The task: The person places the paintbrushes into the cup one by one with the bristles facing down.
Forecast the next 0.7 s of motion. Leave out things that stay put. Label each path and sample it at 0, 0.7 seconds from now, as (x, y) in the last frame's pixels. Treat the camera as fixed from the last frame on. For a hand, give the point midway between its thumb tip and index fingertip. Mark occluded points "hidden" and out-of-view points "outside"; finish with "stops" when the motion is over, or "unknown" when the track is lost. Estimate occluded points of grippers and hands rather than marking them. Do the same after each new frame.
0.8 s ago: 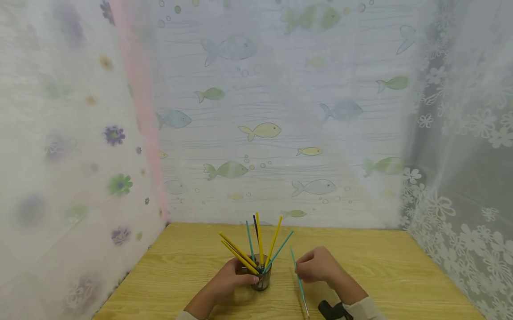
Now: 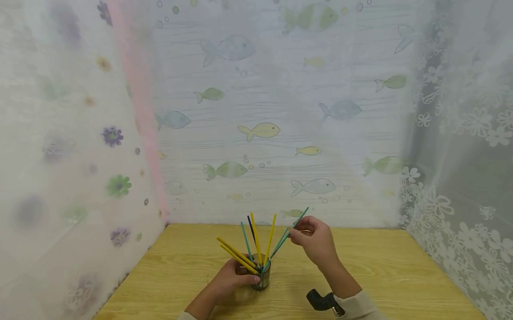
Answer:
teal paintbrush: (289, 234) (273, 256)
right hand: (289, 230) (271, 252)

